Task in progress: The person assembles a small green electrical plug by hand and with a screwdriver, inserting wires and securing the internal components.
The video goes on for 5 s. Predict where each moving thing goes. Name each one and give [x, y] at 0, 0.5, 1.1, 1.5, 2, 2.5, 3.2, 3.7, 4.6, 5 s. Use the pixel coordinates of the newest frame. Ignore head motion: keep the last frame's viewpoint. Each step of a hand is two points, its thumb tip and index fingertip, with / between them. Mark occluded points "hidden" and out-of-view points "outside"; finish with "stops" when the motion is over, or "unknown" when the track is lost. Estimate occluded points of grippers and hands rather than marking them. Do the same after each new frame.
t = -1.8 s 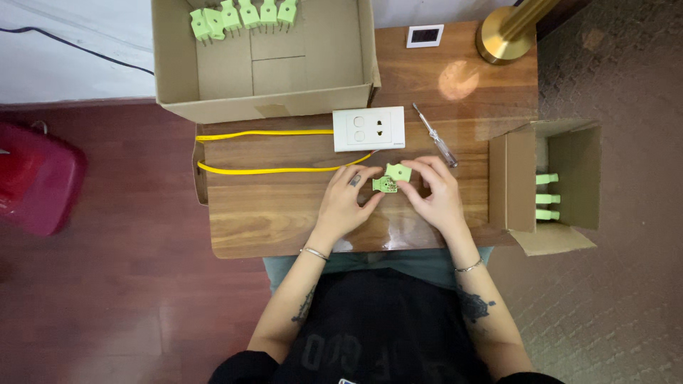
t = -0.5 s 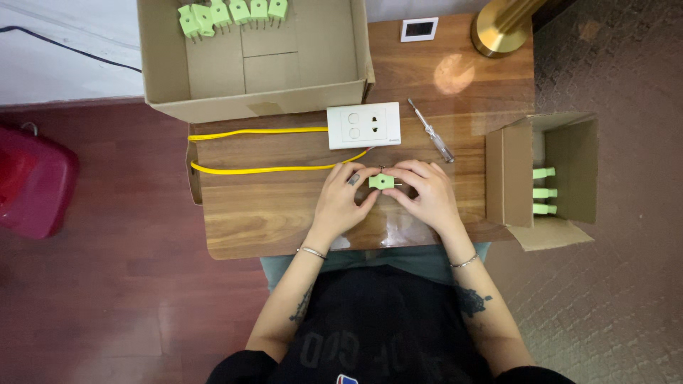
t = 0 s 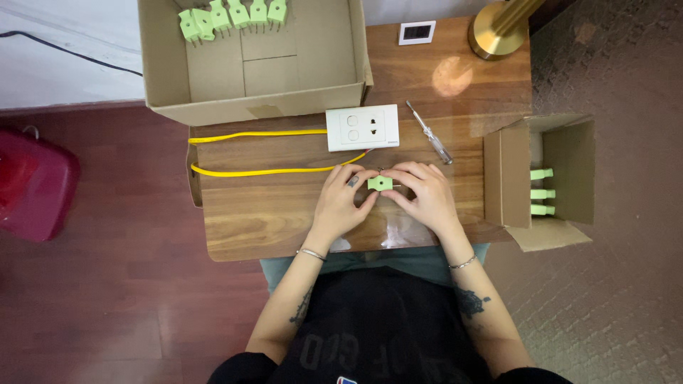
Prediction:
left hand: [375, 193]/[377, 175] [377, 193]/[375, 182] [374, 189]/[375, 181] [379, 193]/[380, 174] [375, 188]/[371, 178] [359, 185]/[362, 182] [359, 181]/[360, 179] [367, 186]/[368, 182] [380, 190]/[378, 184] [375, 193]/[379, 190]

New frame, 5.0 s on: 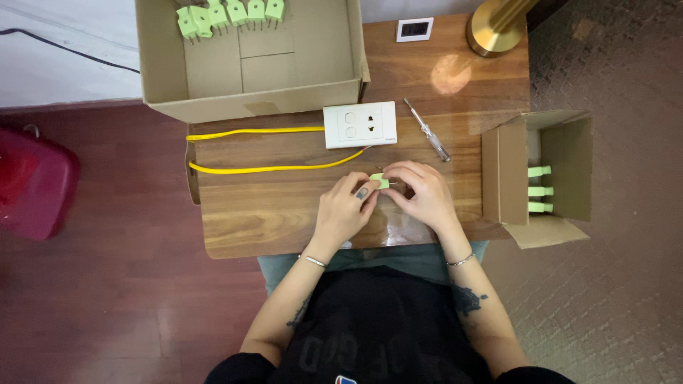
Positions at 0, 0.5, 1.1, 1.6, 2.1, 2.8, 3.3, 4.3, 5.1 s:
green plug body: [381, 182] [381, 182] [381, 183] [367, 165] stops
left hand: [373, 191]/[376, 187] [371, 190]/[377, 181] [378, 192]/[380, 180] [368, 175]/[363, 163] stops
right hand: [383, 189]/[384, 178] [383, 191]/[383, 176] [392, 185]/[391, 165] [390, 178]/[387, 169] [382, 170]/[381, 167] [384, 167]/[384, 169] [380, 171]/[381, 171] [373, 171]/[378, 171] [397, 160]/[408, 155]

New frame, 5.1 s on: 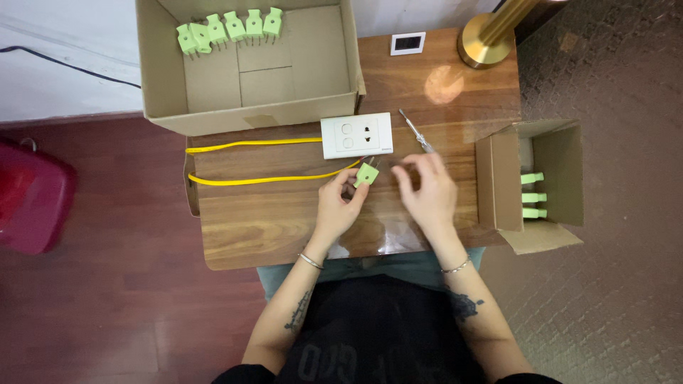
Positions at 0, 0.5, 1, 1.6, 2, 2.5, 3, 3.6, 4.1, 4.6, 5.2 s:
clear-handled screwdriver: [422, 140] [423, 144] [416, 192] [397, 190] stops
right hand: [394, 169]/[404, 164] [430, 165]/[439, 162] [423, 199]/[426, 193] [407, 199]/[406, 193] [402, 199]/[401, 192] [401, 197]/[401, 186] [398, 196]/[399, 187] [398, 194]/[398, 182] [403, 193]/[399, 178] [403, 200]/[404, 192] [402, 196]/[400, 181]

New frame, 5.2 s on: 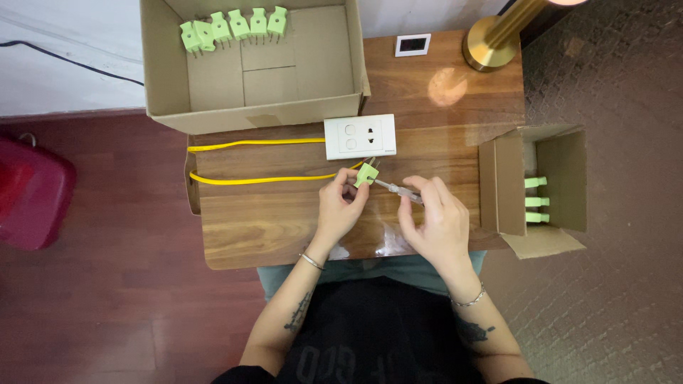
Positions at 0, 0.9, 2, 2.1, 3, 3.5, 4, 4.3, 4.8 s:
right hand: [405, 199]/[403, 183] [400, 198]/[406, 189] [403, 207]/[402, 197] [403, 205]/[402, 193] [399, 201]/[398, 194] [404, 207]/[405, 197] [396, 201]/[407, 200] [399, 206]/[401, 199] [400, 198]/[407, 196]

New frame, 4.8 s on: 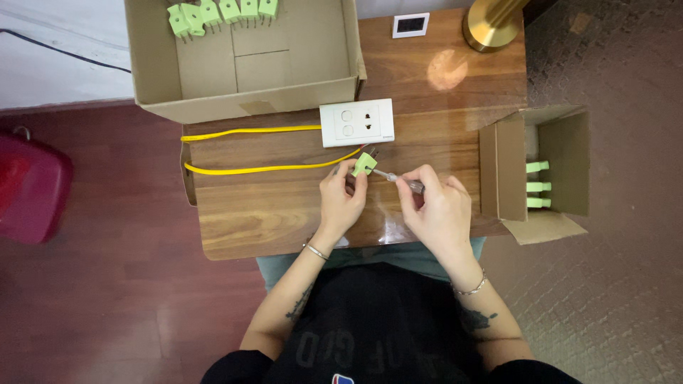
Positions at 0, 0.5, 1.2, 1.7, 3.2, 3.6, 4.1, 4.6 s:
clear-handled screwdriver: [396, 179] [394, 179] [436, 160] [417, 134] [422, 139] stops
left hand: [361, 174]/[361, 165] [361, 175]/[361, 166] [364, 172]/[363, 163] [365, 173]/[363, 164] [526, 158]/[530, 160] [530, 169]/[527, 168] [534, 166]/[532, 173] [532, 161]/[533, 167]
right hand: [398, 186]/[406, 183] [391, 180]/[409, 187] [444, 161]/[446, 162] [420, 146]/[427, 150] [425, 148]/[430, 144] stops

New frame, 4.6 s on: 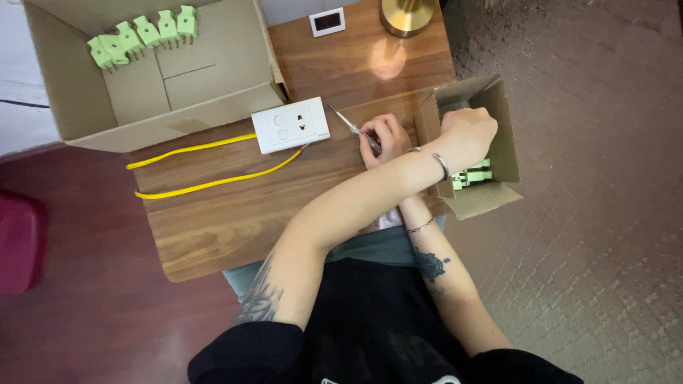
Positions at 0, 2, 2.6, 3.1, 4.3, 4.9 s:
green two-pin plug: [187, 22] [211, 17] [309, 152] [320, 166] stops
left hand: [474, 136]/[477, 141] [202, 28]/[192, 18] [299, 175]/[284, 162] [320, 180]/[310, 152] [320, 178]/[308, 163] [319, 178]/[308, 164]

